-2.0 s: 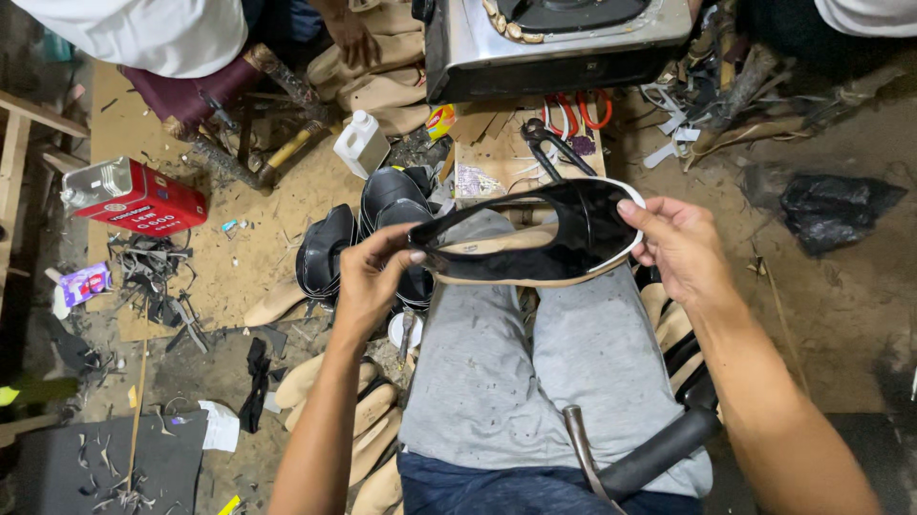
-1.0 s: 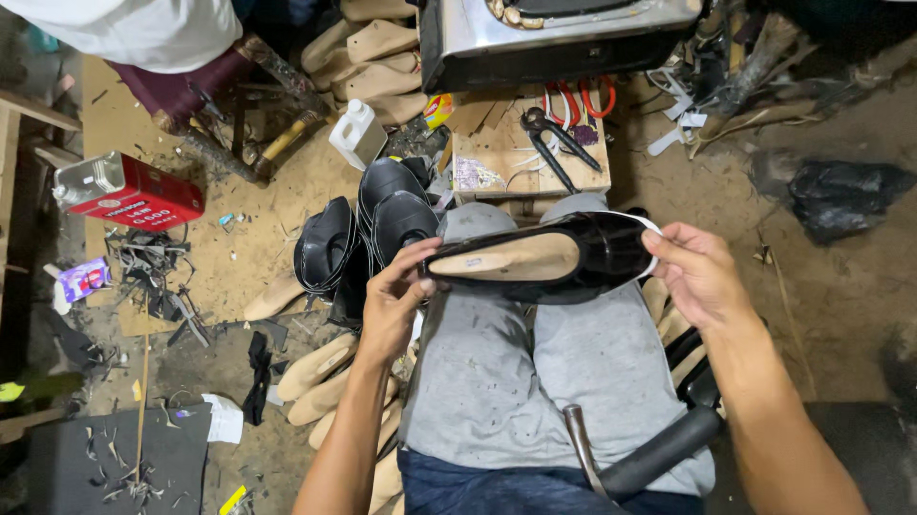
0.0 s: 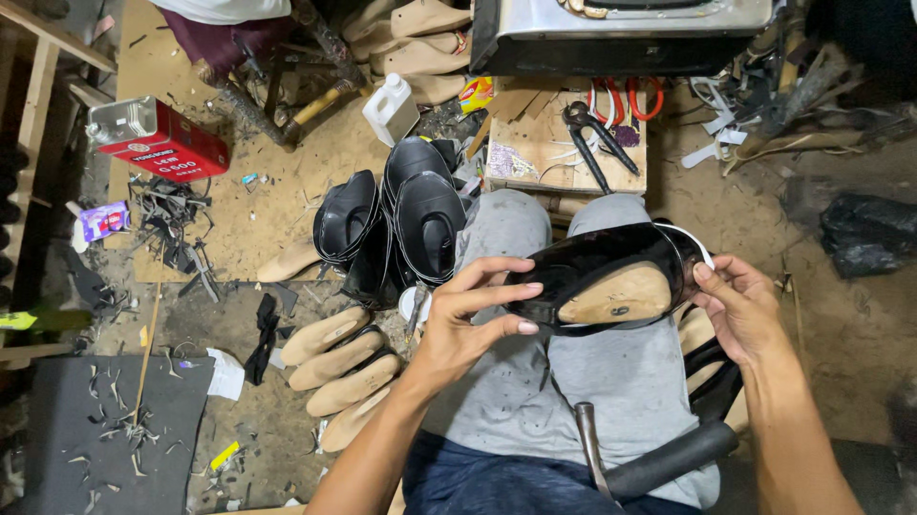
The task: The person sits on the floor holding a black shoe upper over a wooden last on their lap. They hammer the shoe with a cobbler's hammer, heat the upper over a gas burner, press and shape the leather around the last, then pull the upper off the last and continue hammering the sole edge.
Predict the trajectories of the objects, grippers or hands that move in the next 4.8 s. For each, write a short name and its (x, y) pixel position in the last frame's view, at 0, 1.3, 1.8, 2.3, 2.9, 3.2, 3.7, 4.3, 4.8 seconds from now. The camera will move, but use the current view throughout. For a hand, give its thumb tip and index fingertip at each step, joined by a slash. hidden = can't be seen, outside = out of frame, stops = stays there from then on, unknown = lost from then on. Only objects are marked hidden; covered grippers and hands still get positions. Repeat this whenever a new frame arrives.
black shoe upper on wooden last: (608, 280) (578, 269) (539, 157) (517, 145) (655, 252) (679, 326) (677, 275) (631, 178) (646, 219)
black metal pincers: (593, 142) (593, 142) (604, 132) (591, 117) (784, 308) (776, 405) (770, 315) (663, 199) (684, 243)
left hand: (532, 333)/(538, 287) (664, 314)/(699, 264) (544, 134)/(533, 78) (514, 119)/(507, 67) (654, 262)/(671, 202) (671, 343)/(724, 300) (674, 287)/(718, 233) (626, 183)/(672, 119) (635, 214)/(681, 157)
right hand: (705, 270)/(704, 268) (712, 283)/(700, 279) (627, 120)/(632, 115) (601, 121)/(610, 97) (775, 354)/(754, 321) (769, 441)/(737, 399) (741, 347)/(762, 335) (642, 226)/(656, 220) (668, 271)/(692, 255)

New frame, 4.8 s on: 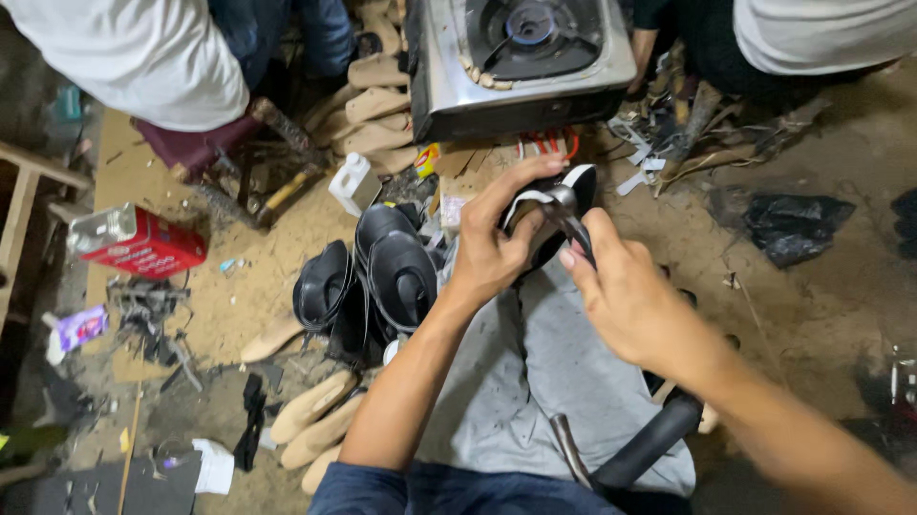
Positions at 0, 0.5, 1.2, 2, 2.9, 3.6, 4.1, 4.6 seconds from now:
black shoe upper on wooden last: (547, 217) (521, 248) (530, 323) (526, 320) (495, 326) (500, 279) (506, 307) (538, 405)
black metal pincers: (567, 225) (540, 262) (580, 280) (542, 263) (542, 470) stops
left hand: (541, 216)/(556, 168) (520, 221)/(542, 188) (528, 262)/(515, 217) (533, 279)/(530, 240) (457, 286)/(480, 251) (466, 242)/(483, 235) (483, 292)/(492, 267) (491, 368)/(492, 356)
right hand: (568, 251)/(584, 237) (540, 284)/(556, 270) (584, 301)/(584, 300) (560, 288)/(570, 282) (612, 352)/(596, 330) (574, 333)/(554, 299) (583, 322)/(573, 286) (583, 360)/(587, 349)

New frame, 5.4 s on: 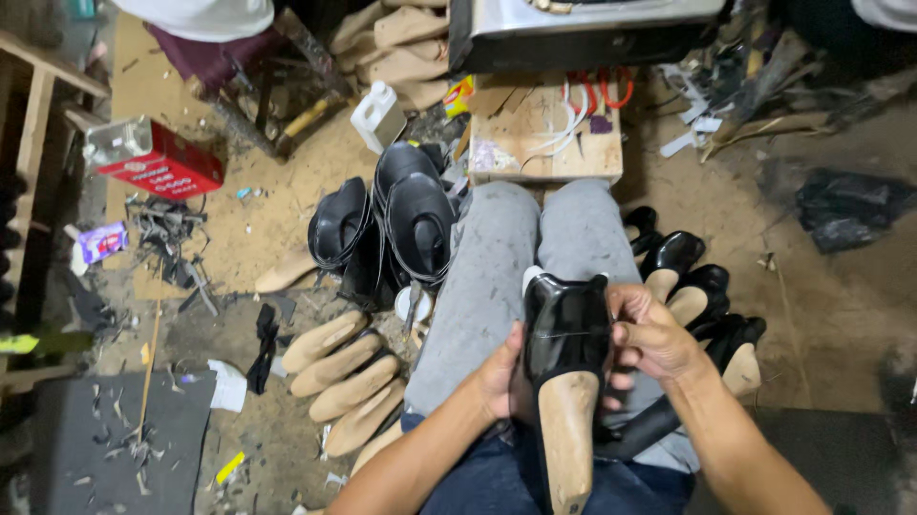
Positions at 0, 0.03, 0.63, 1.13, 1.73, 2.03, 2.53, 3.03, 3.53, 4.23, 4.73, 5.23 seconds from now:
black shoe upper on wooden last: (566, 379) (566, 377) (534, 217) (529, 222) (542, 209) (561, 197) (552, 205) (546, 205) (537, 212) (567, 253) (548, 218) (562, 219)
black metal pincers: (527, 435) (526, 434) (510, 432) (622, 292) (605, 240) (606, 239) (628, 234) (602, 215) (618, 288) (567, 314) (521, 269) (515, 262)
left hand: (511, 327)/(593, 331) (511, 323)/(596, 327) (599, 225)/(579, 184) (565, 233)/(576, 192) (550, 223)/(577, 178) (582, 211)/(596, 167) (607, 206)/(610, 166) (592, 211)/(609, 163) (505, 208)/(467, 175) (489, 310)/(505, 272) (476, 247)/(480, 214) (501, 231)/(496, 205)
right hand: (618, 323)/(617, 324) (615, 317)/(612, 319) (520, 432)/(526, 409) (606, 300)/(601, 290) (595, 245)/(611, 247) (599, 248)/(619, 243) (621, 240)/(636, 230) (598, 227)/(605, 239) (607, 274)/(595, 286) (553, 351)/(562, 338) (512, 287)/(530, 282) (517, 290)/(534, 280)

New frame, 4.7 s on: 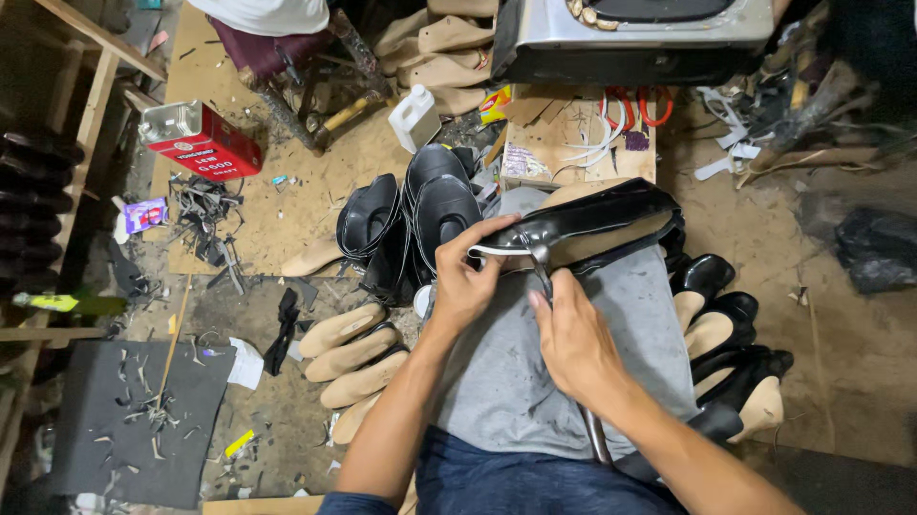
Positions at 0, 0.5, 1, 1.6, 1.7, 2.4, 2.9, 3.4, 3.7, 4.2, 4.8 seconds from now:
black shoe upper on wooden last: (580, 229) (594, 232) (592, 234) (594, 233) (589, 233) (581, 264) (582, 225) (578, 224) (559, 213) (573, 259) (595, 281)
black metal pincers: (545, 279) (541, 273) (560, 270) (540, 269) (540, 279) (529, 373) stops
left hand: (506, 252)/(514, 220) (532, 238)/(529, 212) (529, 271)/(531, 215) (522, 266)/(527, 212) (519, 266)/(524, 211) (496, 257)/(492, 229) (563, 253)/(572, 212) (553, 256)/(567, 214) (540, 243)/(548, 202) (530, 199)/(538, 175) (592, 218)/(590, 186)
right hand: (537, 294)/(555, 290) (542, 298)/(560, 290) (556, 294)/(570, 289) (542, 291)/(557, 282) (536, 310)/(541, 305) (646, 279)/(652, 248) (643, 275)/(636, 268) (628, 263)/(623, 257) (615, 256)/(610, 243) (643, 289)/(610, 280) (631, 280)/(588, 281)

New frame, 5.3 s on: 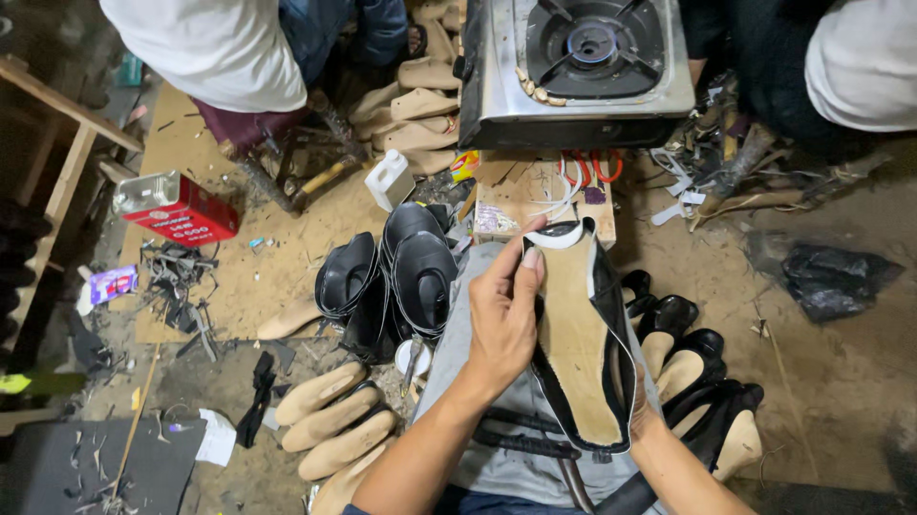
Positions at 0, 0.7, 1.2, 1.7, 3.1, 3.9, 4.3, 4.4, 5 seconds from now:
black shoe upper on wooden last: (579, 336) (577, 335) (565, 341) (517, 262) (577, 234) outside outside outside outside
left hand: (539, 258)/(542, 221) (531, 252)/(548, 216) (545, 248)/(548, 218) (534, 271)/(514, 212) (492, 218)/(520, 190) (504, 253)/(511, 227) (499, 254)/(507, 229) (499, 254)/(507, 229) (506, 255)/(514, 232)
right hand: (604, 334)/(562, 334) (602, 332)/(560, 331) (606, 349)/(566, 348) (594, 274)/(592, 247) (646, 294)/(569, 277) (639, 3)/outside outside outside outside

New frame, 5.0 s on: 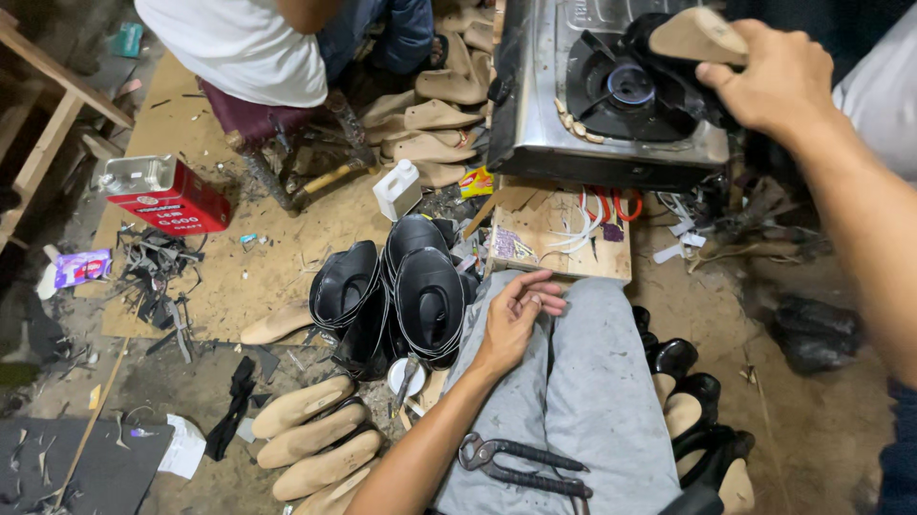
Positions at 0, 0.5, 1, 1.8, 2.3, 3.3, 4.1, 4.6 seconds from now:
black shoe upper on wooden last: (688, 54) (611, 297) (634, 371) (638, 322) (651, 338) (646, 334) (664, 324) (646, 336)
black metal pincers: (519, 462) (519, 462) (519, 462) (648, 467) (788, 340) (741, 394) (694, 365) (714, 380)
left hand: (538, 298)/(548, 275) (525, 255)/(541, 227) (665, 322)/(662, 271) (704, 317)/(713, 272) (703, 329)/(719, 287) (683, 331)/(693, 289) (679, 336)/(706, 277) (668, 346)/(700, 295)
right hand: (707, 60)/(720, 40) (698, 319)/(637, 311) (567, 439)/(558, 425) (649, 481)/(634, 449) (722, 334)/(751, 331) (726, 402)/(707, 392) (689, 356)/(660, 356) (690, 367)/(675, 382)

